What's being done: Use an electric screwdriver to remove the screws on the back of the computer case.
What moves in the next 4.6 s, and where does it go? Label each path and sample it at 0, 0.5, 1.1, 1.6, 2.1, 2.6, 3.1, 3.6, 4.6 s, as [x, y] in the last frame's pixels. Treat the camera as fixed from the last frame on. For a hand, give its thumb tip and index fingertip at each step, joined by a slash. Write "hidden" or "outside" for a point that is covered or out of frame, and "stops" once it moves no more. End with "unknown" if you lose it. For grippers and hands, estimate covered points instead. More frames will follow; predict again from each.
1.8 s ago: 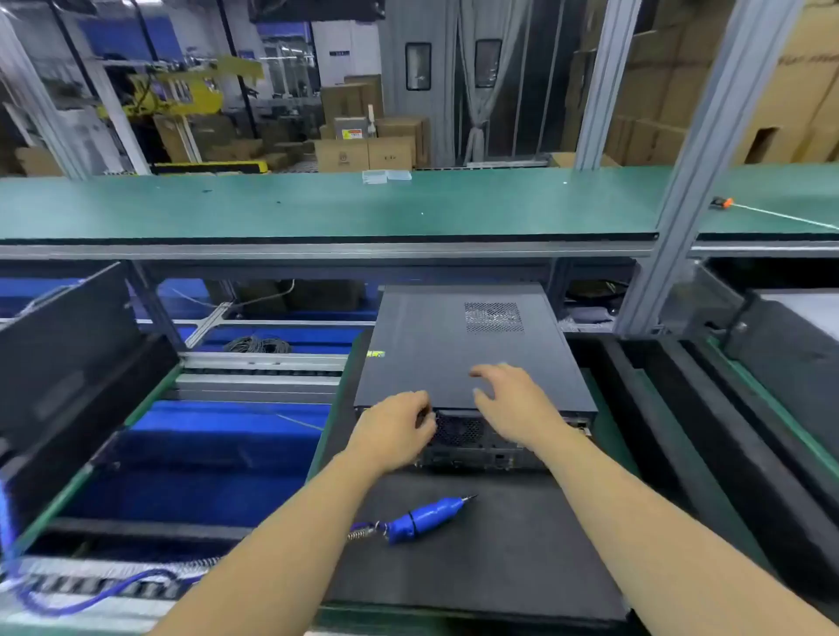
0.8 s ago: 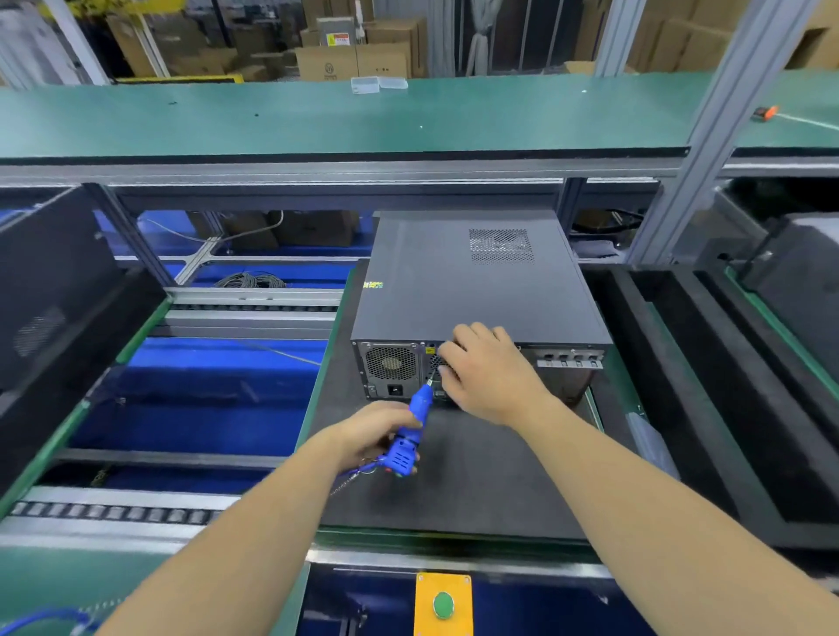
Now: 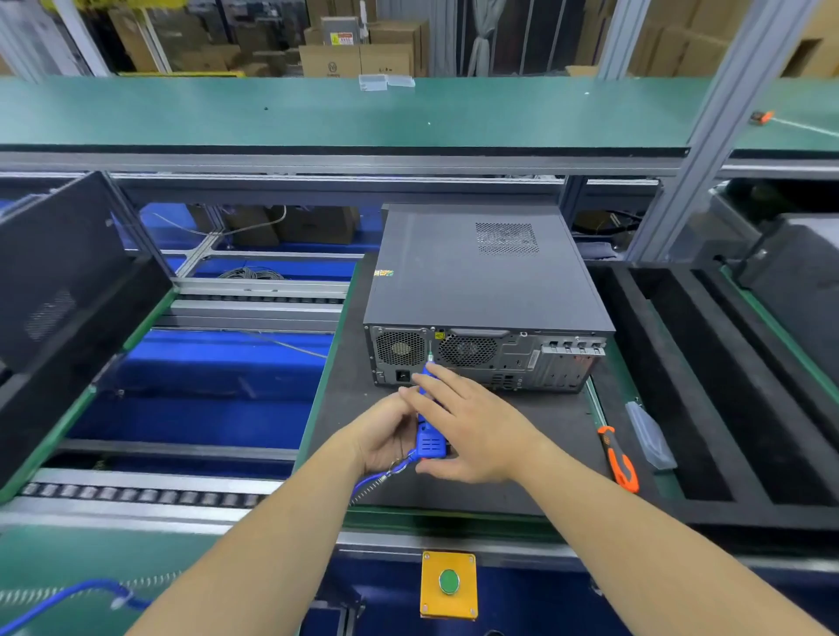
blue electric screwdriver: [430, 420] [429, 409] [432, 405] [433, 392] stops
left hand: [439, 396]/[454, 394] [436, 387]/[452, 389] [441, 387]/[456, 385] [441, 381]/[456, 388] [438, 377]/[449, 393] stops
right hand: [416, 463]/[407, 387] [413, 446]/[407, 373] [418, 443]/[409, 369] [420, 421]/[421, 358] [428, 449]/[436, 376] [433, 445]/[433, 385] [433, 446]/[432, 386] [434, 443]/[431, 382] [426, 445]/[426, 379]

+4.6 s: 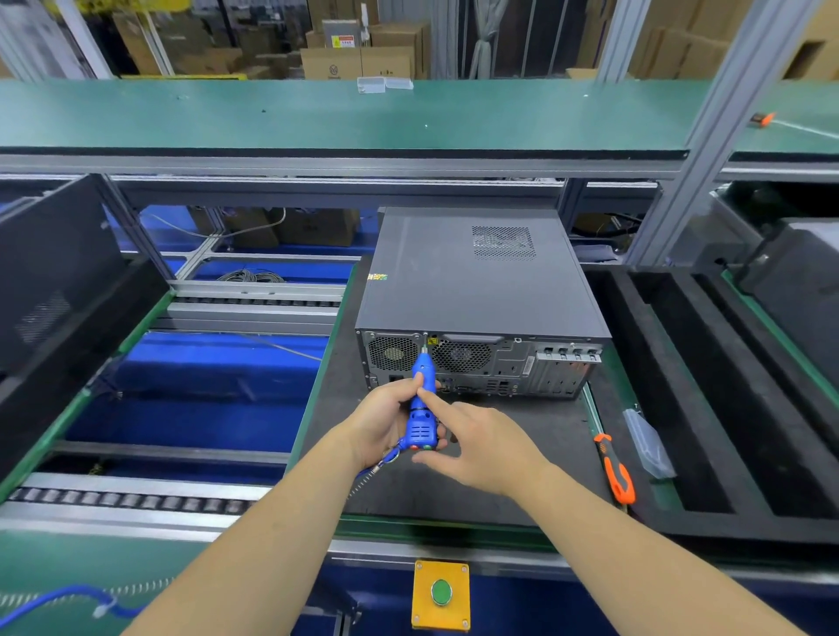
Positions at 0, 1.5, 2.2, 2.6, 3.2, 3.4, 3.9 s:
blue electric screwdriver: [422, 401] [400, 413] [394, 421] [430, 427] [488, 417] [496, 423] [544, 437]
left hand: [430, 382]/[439, 394] [409, 394]/[413, 399] [404, 405]/[409, 409] [442, 408]/[446, 419] [509, 441]/[506, 414] [517, 433]/[503, 389] [548, 506]/[554, 439]
right hand: [416, 454]/[418, 386] [423, 339]/[415, 350] [423, 354]/[420, 371] [472, 428]/[486, 437] [523, 397]/[533, 393] [539, 386]/[537, 372] [607, 327]/[600, 319]

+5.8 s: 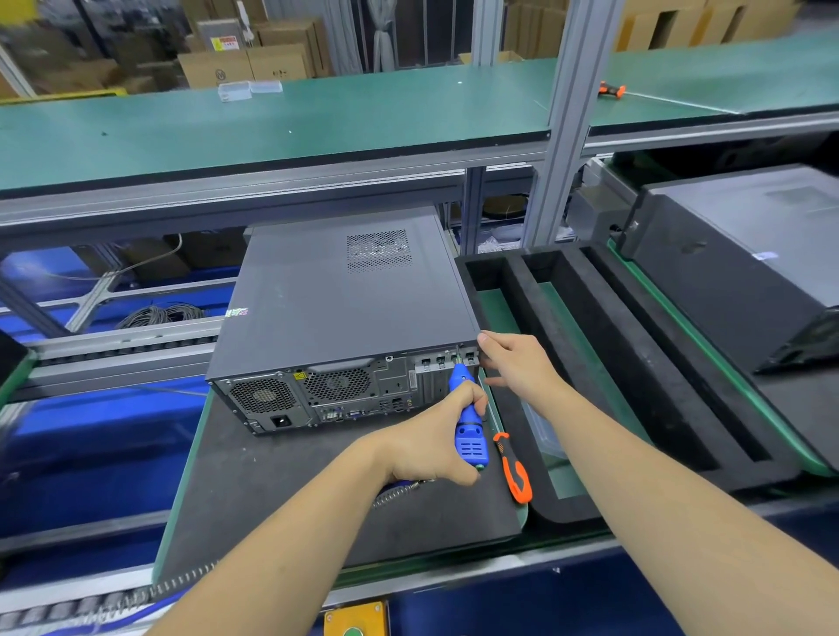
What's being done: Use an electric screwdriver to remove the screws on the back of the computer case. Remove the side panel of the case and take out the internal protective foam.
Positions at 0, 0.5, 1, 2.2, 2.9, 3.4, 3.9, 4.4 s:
blue electric screwdriver: [468, 420] [473, 418] [480, 417] [471, 433] [315, 506] [291, 486] [296, 483] [258, 493]
small black screw: hidden hidden hidden [461, 353] [397, 463] [388, 477] stops
left hand: [471, 476]/[477, 424] [479, 478]/[484, 424] [482, 477]/[489, 419] [469, 494]/[483, 440] [326, 528]/[351, 462] [279, 505]/[283, 477] [309, 490]/[301, 459] [342, 394]/[326, 316]
right hand: [480, 338]/[479, 332] [481, 338]/[479, 333] [482, 338]/[475, 335] [458, 346]/[453, 360] [401, 465]/[406, 462] [402, 470]/[402, 460] [392, 475]/[396, 459] [376, 378]/[372, 310]

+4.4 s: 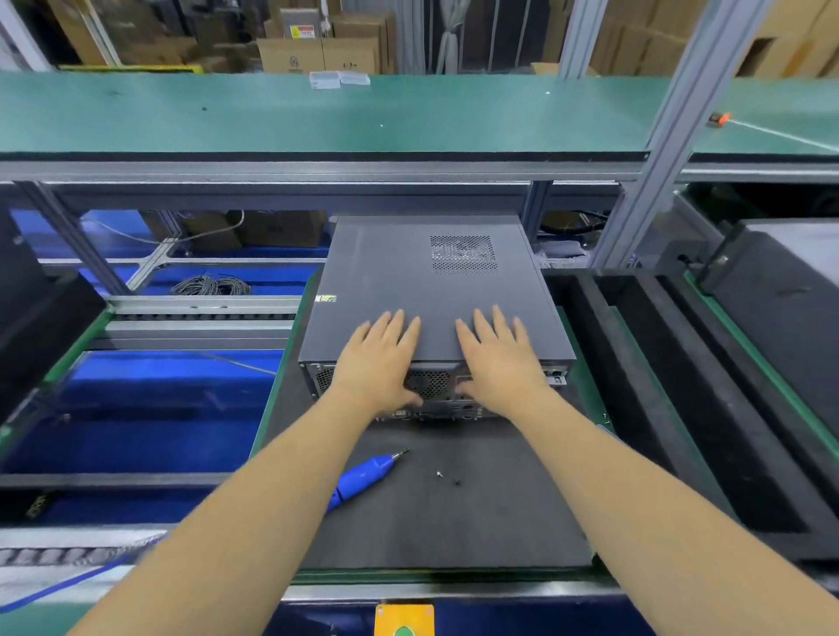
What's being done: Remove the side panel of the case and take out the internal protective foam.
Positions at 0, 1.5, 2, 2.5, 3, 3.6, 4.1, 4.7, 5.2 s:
dark gray case side panel: [434, 288] [475, 174] [697, 145] [818, 259] [795, 270] [772, 313] [794, 322] [764, 316] [764, 316]
left hand: [421, 393]/[415, 313] [405, 165]/[434, 26] [755, 99]/[701, 97] outside outside [822, 241]/[826, 241] [730, 287]/[744, 279] [559, 291]/[563, 278] [464, 343]/[444, 370]
right hand: [456, 381]/[460, 313] [555, 196]/[538, 178] [811, 151]/outside outside outside [822, 261]/[819, 251] [833, 283]/outside [560, 302]/[564, 294] [551, 335]/[559, 305]

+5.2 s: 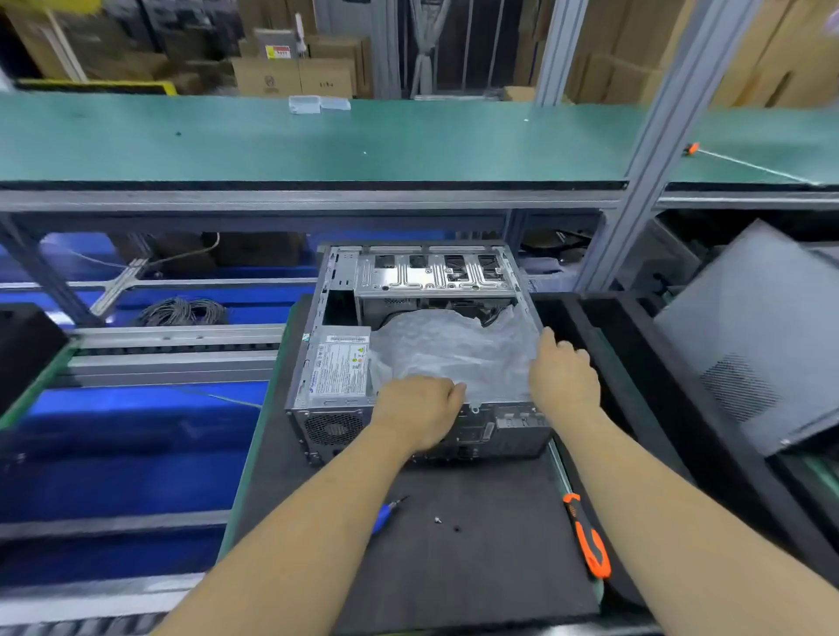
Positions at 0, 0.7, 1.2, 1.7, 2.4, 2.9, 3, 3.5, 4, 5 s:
white protective foam sheet: [452, 351] [430, 339] [419, 269] [432, 327] outside outside outside outside outside outside
left hand: [460, 382]/[439, 410] [457, 374]/[442, 380] [437, 293]/[419, 302] [438, 303]/[436, 306] outside outside outside outside outside outside
right hand: [546, 368]/[552, 337] [467, 378]/[453, 350] [454, 301]/[455, 296] [459, 290]/[429, 311] [405, 595]/[423, 621] outside outside outside outside outside

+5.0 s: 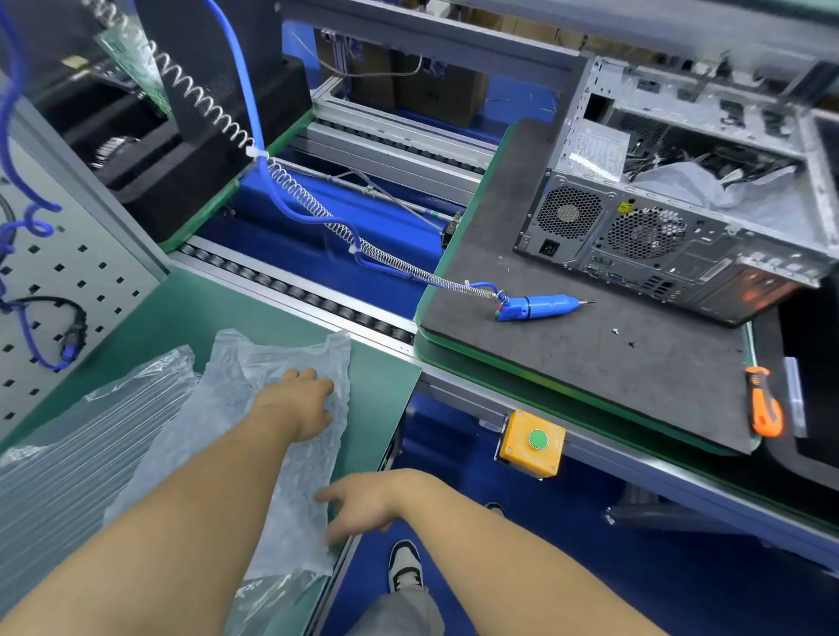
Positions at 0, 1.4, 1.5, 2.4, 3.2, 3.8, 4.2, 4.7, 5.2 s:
white protective foam sheet: [256, 452] hidden hidden hidden hidden hidden [280, 348] hidden hidden
white protective foam sheet: [724, 194] [707, 198] [696, 199] [677, 201] [787, 118] outside [560, 444] [382, 453] [309, 405]
left hand: [324, 409]/[324, 397] [651, 168]/[641, 152] [642, 161]/[635, 142] [628, 163]/[605, 151] [800, 100]/[757, 74] outside [601, 361]/[565, 375] [394, 392]/[378, 399] [367, 409]/[369, 377]
right hand: [323, 533]/[317, 487] [779, 182]/[786, 159] [765, 184]/[768, 166] [735, 199]/[727, 183] [813, 97]/[809, 73] outside [589, 398]/[583, 383] [484, 411]/[485, 386] [495, 394]/[496, 400]

